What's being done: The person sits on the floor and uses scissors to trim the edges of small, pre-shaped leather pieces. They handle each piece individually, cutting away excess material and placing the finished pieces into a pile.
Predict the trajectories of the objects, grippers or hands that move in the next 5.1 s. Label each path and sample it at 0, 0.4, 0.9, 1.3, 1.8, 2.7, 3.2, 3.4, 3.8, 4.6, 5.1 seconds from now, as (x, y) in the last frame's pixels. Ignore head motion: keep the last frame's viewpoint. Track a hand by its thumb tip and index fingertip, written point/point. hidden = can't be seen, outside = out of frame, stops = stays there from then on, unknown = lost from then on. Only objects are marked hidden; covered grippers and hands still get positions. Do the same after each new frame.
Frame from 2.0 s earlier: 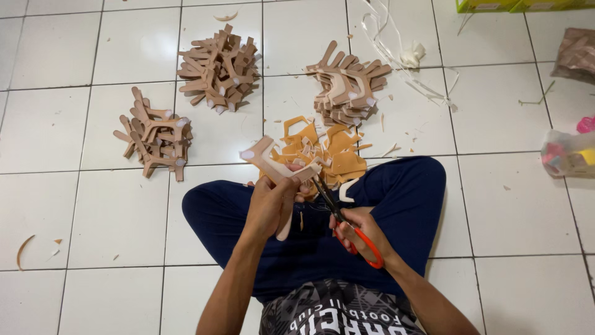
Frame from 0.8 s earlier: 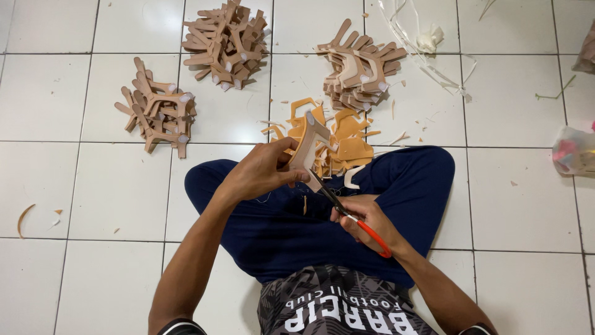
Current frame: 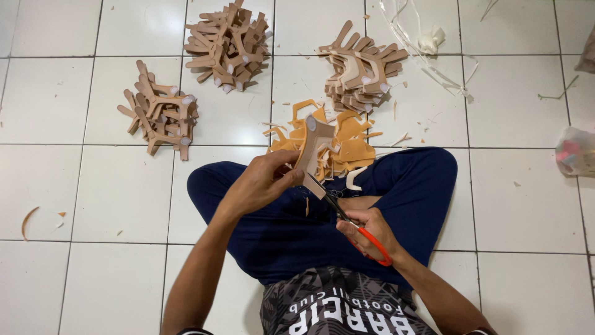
red-handled scissors: (346, 218) (342, 208) (343, 210) (344, 212) (350, 217) (345, 199) (352, 198) (350, 199) (355, 199) (354, 216) (354, 220)
tan branched leather piece: (311, 156) (313, 158) (320, 167) (322, 178) (325, 187) (345, 183) (304, 181) (307, 173) (302, 182) (306, 178) (311, 186)
left hand: (303, 174)/(302, 166) (313, 180)/(306, 147) (325, 182)/(308, 148) (313, 166)/(313, 156) (310, 160)/(309, 146) (322, 174)/(320, 172) (296, 150)/(299, 151) (302, 163)/(301, 163) (306, 161)/(304, 161) (305, 168)/(305, 167) (314, 179)/(307, 178)
right hand: (340, 226)/(344, 235) (344, 211)/(335, 222) (344, 209)/(338, 224) (344, 215)/(333, 224) (345, 217)/(342, 233) (350, 204)/(332, 198) (354, 204)/(341, 207) (347, 206)/(339, 209) (354, 203)/(347, 214) (347, 227)/(354, 235) (347, 222)/(348, 235)

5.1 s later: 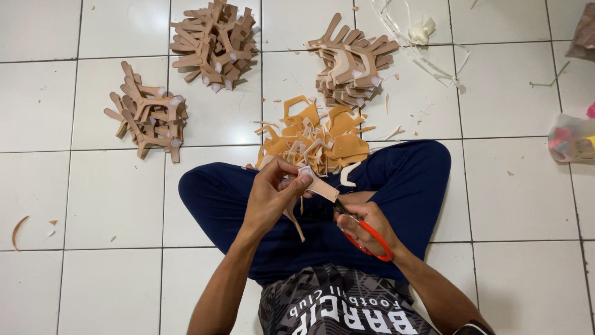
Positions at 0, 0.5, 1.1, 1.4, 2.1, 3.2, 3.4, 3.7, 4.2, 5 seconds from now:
red-handled scissors: (350, 216) (349, 211) (348, 217) (364, 177) (370, 170) (370, 137) (364, 137) (360, 136) (341, 168) (347, 186)
tan branched leather piece: (305, 184) (305, 188) (308, 193) (304, 178) (121, 96) (149, 103) stops
tan branched leather piece: hidden hidden hidden hidden hidden (346, 63) (346, 63) (331, 59) (322, 121) (325, 144)
left hand: (308, 177)/(301, 176) (300, 184)/(301, 179) (300, 190)/(302, 184) (303, 176)/(310, 162) (168, 93)/(170, 78) (357, 85)/(370, 67) (362, 77)/(399, 63) (343, 72)/(342, 71) (316, 119)/(314, 108) (313, 140)/(312, 137)
right hand: (342, 219)/(344, 231) (331, 228)/(340, 202) (332, 235)/(336, 205) (354, 178)/(358, 191) (363, 167)/(361, 180) (385, 125)/(357, 131) (380, 126)/(349, 131) (371, 127)/(342, 132) (352, 165)/(327, 177) (357, 180)/(336, 194)

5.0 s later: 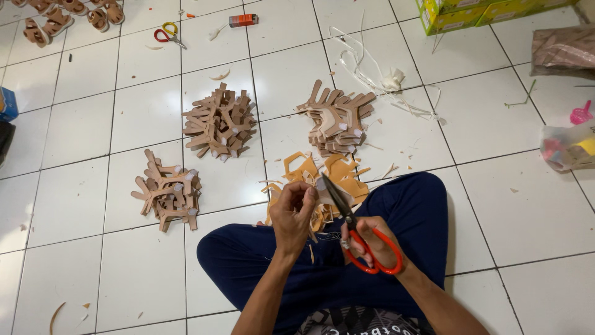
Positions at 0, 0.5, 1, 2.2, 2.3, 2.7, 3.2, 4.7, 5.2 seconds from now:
red-handled scissors: (353, 227) (387, 187) (361, 228) (358, 212) (354, 220) (360, 210) (355, 249) (368, 212) (362, 250)
tan branched leather piece: (325, 192) (332, 194) (307, 192) (309, 198) (310, 197) (315, 197) (304, 195) (347, 243) (332, 247)
left hand: (313, 190)/(312, 187) (311, 206)/(311, 196) (309, 204)/(307, 198) (327, 214)/(323, 205) (327, 213)/(324, 206) (321, 214)/(325, 212) (303, 203)/(303, 202) (323, 215)/(323, 212) (310, 216)/(310, 212)
right hand: (361, 220)/(345, 237) (364, 196)/(365, 185) (348, 243)/(361, 218) (338, 219)/(343, 205) (338, 221)/(344, 208) (340, 223)/(345, 208) (362, 244)/(351, 261) (344, 225)/(347, 216) (362, 255)/(355, 259)

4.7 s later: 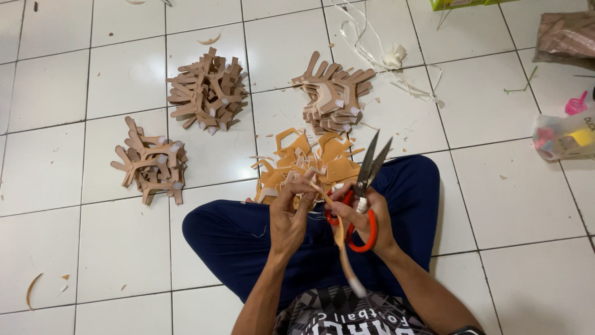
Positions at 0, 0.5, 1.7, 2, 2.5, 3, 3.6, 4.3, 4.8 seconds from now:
red-handled scissors: (360, 194) (351, 230) (354, 202) (352, 241) (350, 239) (344, 219) (342, 221) (341, 229) (344, 234)
tan branched leather piece: (337, 223) (322, 226) (289, 190) (283, 193) (285, 192) (302, 201) (281, 184) (296, 177) (300, 180)
left hand: (314, 194)/(315, 191) (301, 195)/(302, 191) (299, 190)/(291, 184) (290, 189)/(281, 184) (295, 190)/(290, 174) (316, 197)/(312, 184) (291, 188)/(298, 179) (300, 201)/(292, 179) (304, 210)/(297, 191)
right hand: (335, 205)/(338, 196) (352, 236)/(343, 238) (341, 210)/(343, 194) (345, 230)/(337, 238) (347, 232)/(339, 246) (343, 222)/(329, 225) (347, 225)/(336, 236) (337, 239)/(333, 238) (340, 244)/(348, 254)

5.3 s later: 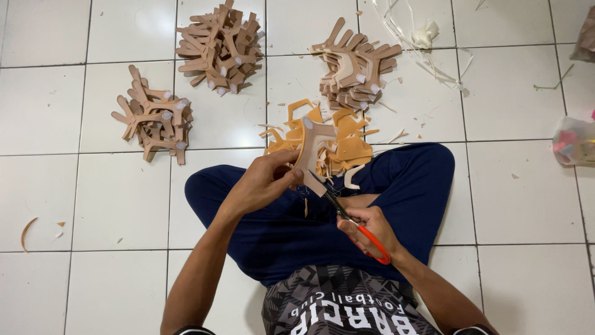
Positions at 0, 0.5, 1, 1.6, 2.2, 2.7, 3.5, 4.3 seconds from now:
red-handled scissors: (346, 215) (347, 216) (347, 218) (347, 214) (352, 217) (352, 217) (349, 196) (353, 196)
tan branched leather piece: (311, 155) (312, 154) (305, 153) (321, 168) (328, 178) (328, 179) (334, 176) (305, 172)
left hand: (303, 170)/(307, 155) (301, 174)/(303, 147) (301, 173)/(298, 147) (328, 186)/(311, 151) (315, 166)/(313, 152) (303, 157)/(303, 148) (309, 163)/(312, 159) (308, 159)/(303, 161)
right hand: (341, 224)/(343, 234) (346, 222)/(343, 232) (345, 223)/(338, 229) (345, 210)/(336, 221) (346, 210)/(343, 225) (344, 215)/(337, 224) (350, 201)/(337, 209) (350, 202)/(349, 213)

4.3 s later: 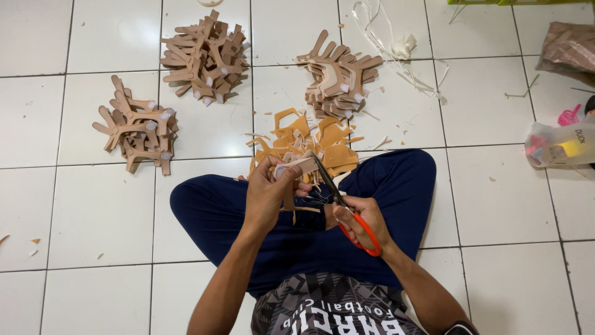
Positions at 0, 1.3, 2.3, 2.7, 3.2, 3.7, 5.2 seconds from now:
red-handled scissors: (340, 202) (339, 222) (342, 223) (352, 195) (348, 195) (352, 163) (319, 172)
tan branched leather piece: (293, 180) (295, 185) (301, 200) (281, 179) (84, 121) (136, 114) (149, 112)
left hand: (296, 167)/(291, 168) (291, 178)/(288, 174) (295, 197)/(296, 194) (277, 172)/(283, 157) (149, 110)/(146, 97) (165, 122)/(158, 112) (290, 127)/(289, 123)
right hand: (338, 208)/(337, 219) (338, 230)/(338, 237) (327, 242)/(330, 210) (343, 201)/(344, 206) (340, 195)/(345, 208) (349, 158)/(342, 171) (329, 167)/(302, 181)

